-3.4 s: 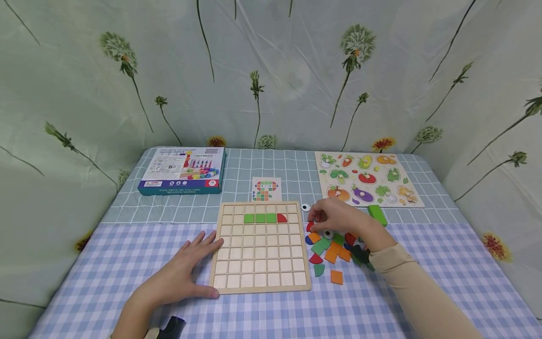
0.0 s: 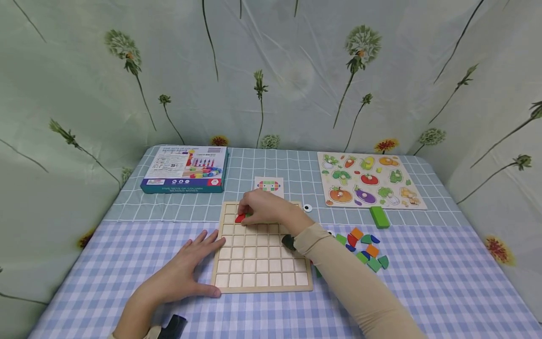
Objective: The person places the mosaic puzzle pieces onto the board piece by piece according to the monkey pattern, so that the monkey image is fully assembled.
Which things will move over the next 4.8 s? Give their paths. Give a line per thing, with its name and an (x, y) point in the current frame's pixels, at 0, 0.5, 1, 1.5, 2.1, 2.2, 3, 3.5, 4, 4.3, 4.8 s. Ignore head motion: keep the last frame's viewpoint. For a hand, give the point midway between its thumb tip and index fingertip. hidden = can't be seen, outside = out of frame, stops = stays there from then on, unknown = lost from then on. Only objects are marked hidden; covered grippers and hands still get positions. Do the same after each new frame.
right hand: (237, 223) (237, 222) (237, 222) (256, 216) (308, 220) (311, 224) (312, 240) (312, 240) stops

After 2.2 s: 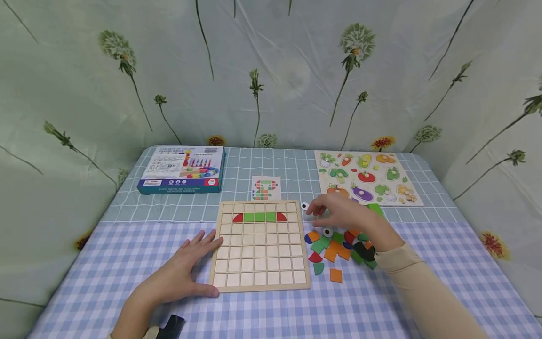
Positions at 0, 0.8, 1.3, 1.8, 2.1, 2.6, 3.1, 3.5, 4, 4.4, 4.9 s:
orange square tile: (313, 235) (313, 235) (313, 235) (313, 236) (313, 235) (312, 232) (311, 229) (296, 222) (257, 223) (240, 227) (236, 228)
right hand: (308, 223) (309, 239) (310, 239) (310, 239) (310, 238) (310, 234) (311, 233) (294, 227) (255, 226) (237, 229) (233, 231)

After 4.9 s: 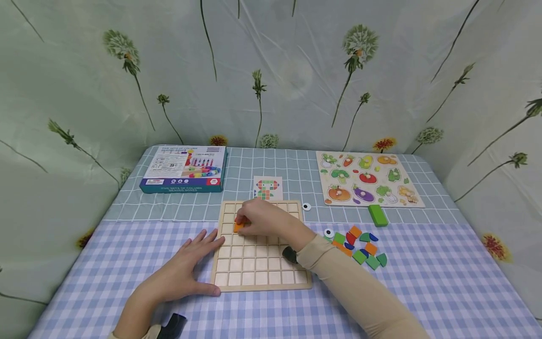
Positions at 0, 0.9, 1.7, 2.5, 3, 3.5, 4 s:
right hand: (234, 230) (234, 231) (296, 227) (315, 262) (315, 263) (316, 264) (309, 255)

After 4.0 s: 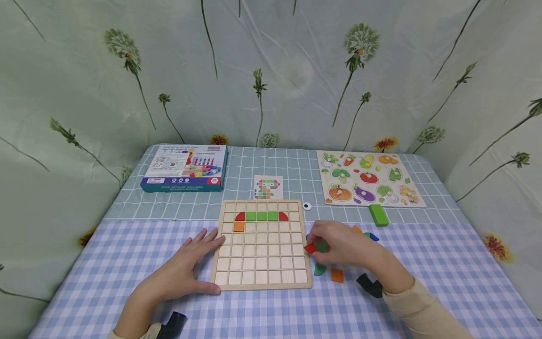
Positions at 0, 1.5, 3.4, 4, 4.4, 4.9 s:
red quarter-circle tile: (310, 249) (244, 231) (238, 236) stops
right hand: (309, 255) (242, 235) (235, 241) (243, 235) (264, 225) (293, 215)

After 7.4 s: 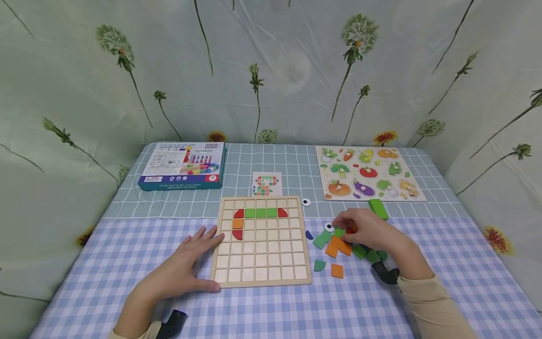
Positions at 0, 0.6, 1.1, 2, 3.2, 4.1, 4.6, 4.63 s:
light green square tile: (339, 233) (339, 230) (339, 228) (296, 219) (250, 234) stops
right hand: (335, 235) (334, 233) (335, 232) (291, 223) (247, 236) (245, 237) (253, 229) (254, 229)

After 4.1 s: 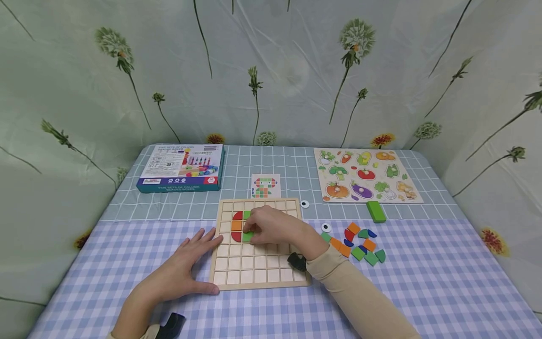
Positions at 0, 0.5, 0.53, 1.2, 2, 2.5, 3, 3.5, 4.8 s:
green square tile: (318, 244) (318, 244) (318, 244) (318, 244) (318, 243) (318, 244) (319, 245) (311, 240) (272, 235)
right hand: (244, 239) (252, 231) (253, 230) (288, 222) (315, 247) (315, 250) (318, 252) (309, 244) (268, 239)

